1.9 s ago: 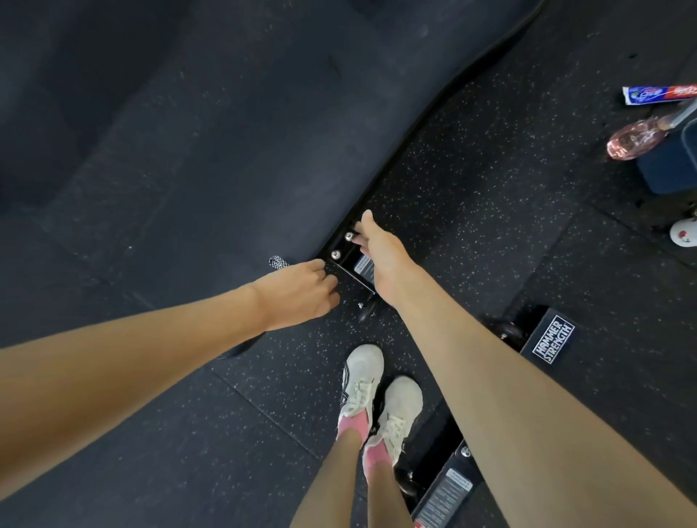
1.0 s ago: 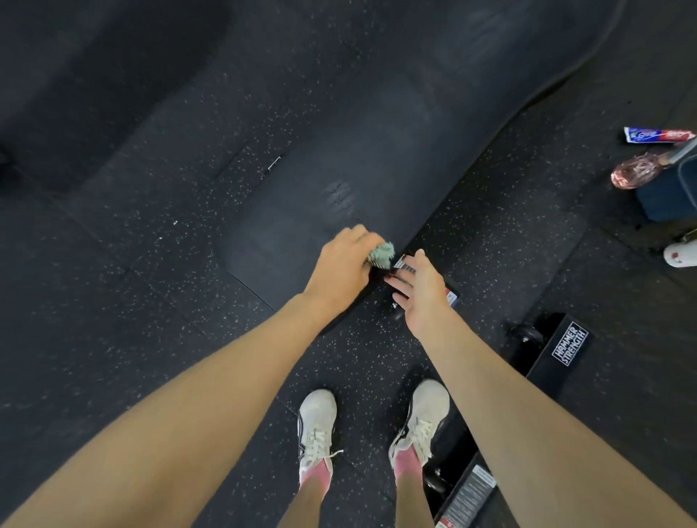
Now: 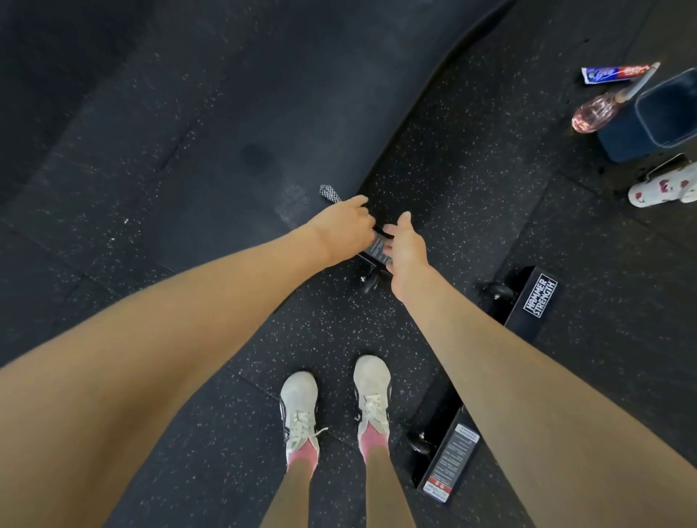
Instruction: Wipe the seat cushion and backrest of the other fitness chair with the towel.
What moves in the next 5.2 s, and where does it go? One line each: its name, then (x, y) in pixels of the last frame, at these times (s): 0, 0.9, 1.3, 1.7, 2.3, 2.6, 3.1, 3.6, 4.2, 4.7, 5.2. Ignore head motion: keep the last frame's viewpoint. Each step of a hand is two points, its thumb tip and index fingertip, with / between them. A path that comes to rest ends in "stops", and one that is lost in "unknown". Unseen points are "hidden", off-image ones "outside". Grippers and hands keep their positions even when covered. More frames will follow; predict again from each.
green mesh towel: (331, 195) (305, 249) (275, 286) (209, 357) (216, 305) (163, 271) (214, 314) (175, 281) (167, 168) (142, 226) (178, 158)
left hand: (359, 238)/(364, 236) (317, 284)/(316, 285) (281, 322)/(281, 322) (170, 360)/(201, 347) (219, 311)/(206, 302) (164, 277)/(157, 267) (205, 317)/(209, 303) (179, 283)/(159, 274) (170, 175)/(179, 162) (142, 233)/(150, 209) (175, 163)/(182, 144)
right hand: (401, 215)/(380, 229) (372, 235)/(350, 246) (328, 264)/(318, 267) (306, 296)/(313, 291) (237, 258)/(248, 222) (223, 249)/(225, 210) (224, 258)/(224, 221) (206, 252)/(205, 215) (193, 204)/(206, 162) (190, 188)/(215, 157) (188, 199)/(207, 164)

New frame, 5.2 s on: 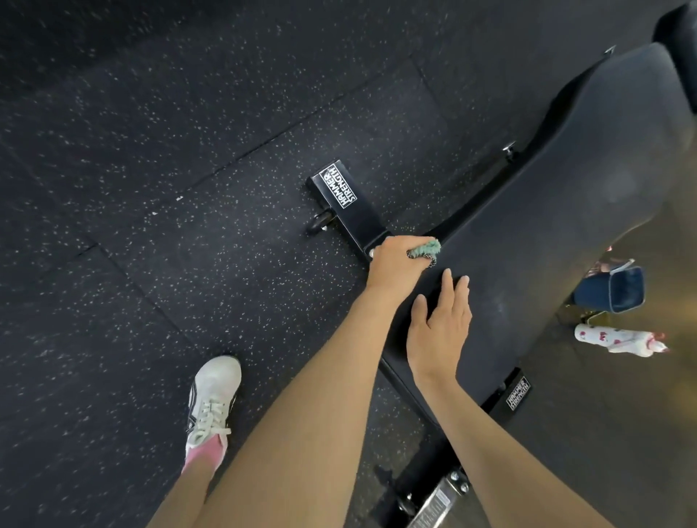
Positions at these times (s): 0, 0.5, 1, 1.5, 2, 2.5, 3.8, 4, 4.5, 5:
green mesh towel: (426, 250) (409, 272) (448, 229) (499, 183) (515, 162) (497, 185) (588, 66) (583, 79) (579, 84) (613, 61)
left hand: (428, 258)/(431, 237) (414, 283)/(416, 256) (455, 236)/(455, 215) (502, 187)/(507, 174) (523, 166)/(519, 159) (502, 193)/(506, 174) (591, 68)/(585, 62) (589, 79)/(584, 72) (585, 83)/(577, 71) (616, 59)/(617, 53)
right hand: (425, 296)/(450, 269) (457, 256)/(479, 240) (498, 232)/(515, 220) (526, 185)/(537, 176) (541, 183)/(556, 173) (533, 189)/(552, 173) (607, 132)/(622, 126) (607, 138)/(621, 133) (612, 114)/(630, 110) (634, 97)/(649, 100)

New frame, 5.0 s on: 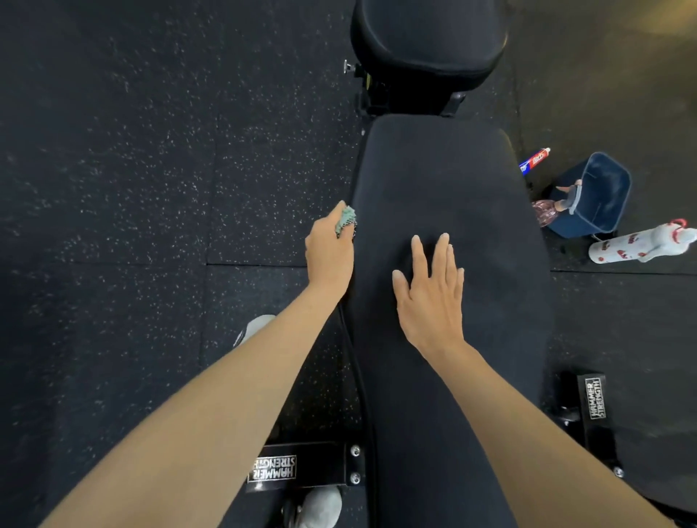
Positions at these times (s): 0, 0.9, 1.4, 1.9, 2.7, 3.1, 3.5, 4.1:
green mesh towel: (346, 220) (332, 265) (343, 212) (342, 186) (348, 178) (399, 109) (373, 99) (425, 114)
left hand: (346, 223)/(341, 201) (340, 270)/(331, 253) (346, 217)/(342, 199) (349, 192)/(353, 189) (351, 180)/(347, 160) (396, 109)/(407, 100) (376, 88)/(380, 84) (427, 115)/(415, 128)
right hand: (401, 268)/(420, 235) (385, 250)/(404, 217) (379, 229)/(396, 197) (394, 188)/(414, 160) (398, 182)/(418, 154) (442, 157)/(481, 132) (424, 149)/(472, 135) (490, 128)/(516, 134)

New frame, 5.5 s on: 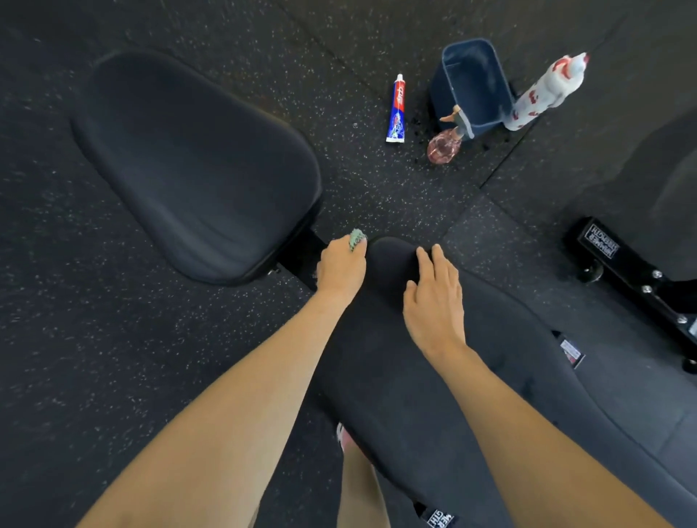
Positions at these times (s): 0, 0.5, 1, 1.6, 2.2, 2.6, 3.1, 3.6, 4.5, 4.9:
green mesh towel: (356, 238) (406, 227) (443, 246) (570, 339) outside hidden hidden hidden hidden hidden
left hand: (360, 238)/(364, 256) (403, 224)/(393, 242) (487, 267)/(474, 273) (612, 387)/(584, 385) outside unknown
right hand: (415, 278)/(427, 244) (501, 289)/(498, 277) (557, 309)/(539, 302) (632, 409)/(622, 384) outside unknown

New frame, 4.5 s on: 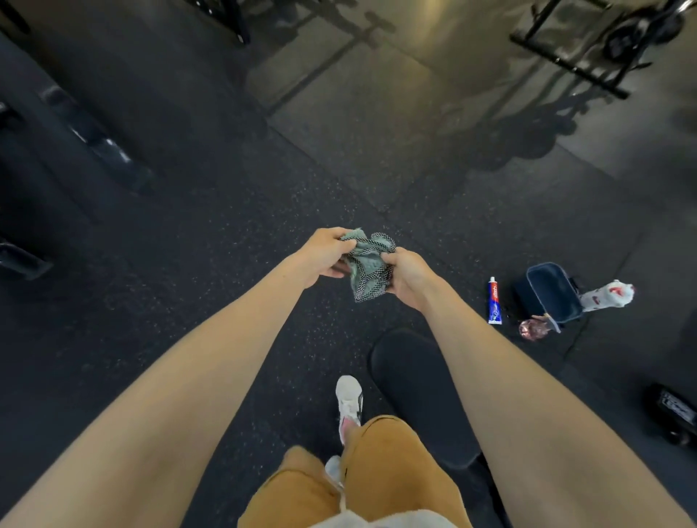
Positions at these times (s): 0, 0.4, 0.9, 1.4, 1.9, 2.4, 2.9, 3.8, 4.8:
green mesh towel: (368, 262) (364, 147) (397, 55) (507, 71) (597, 67) (663, 77) outside (634, 231) (544, 267)
left hand: (353, 243)/(361, 238) (349, 113)/(361, 114) (396, 19)/(409, 24) (536, 40)/(534, 45) (614, 49)/(626, 55) (675, 58)/(677, 57) outside (648, 223)/(644, 226) (553, 259)/(555, 271)
right hand: (381, 259)/(369, 252) (397, 178)/(378, 161) (413, 92)/(405, 89) (520, 75)/(523, 61) (611, 60)/(618, 68) (678, 85)/(667, 96) outside (622, 240)/(629, 246) (534, 267)/(536, 276)

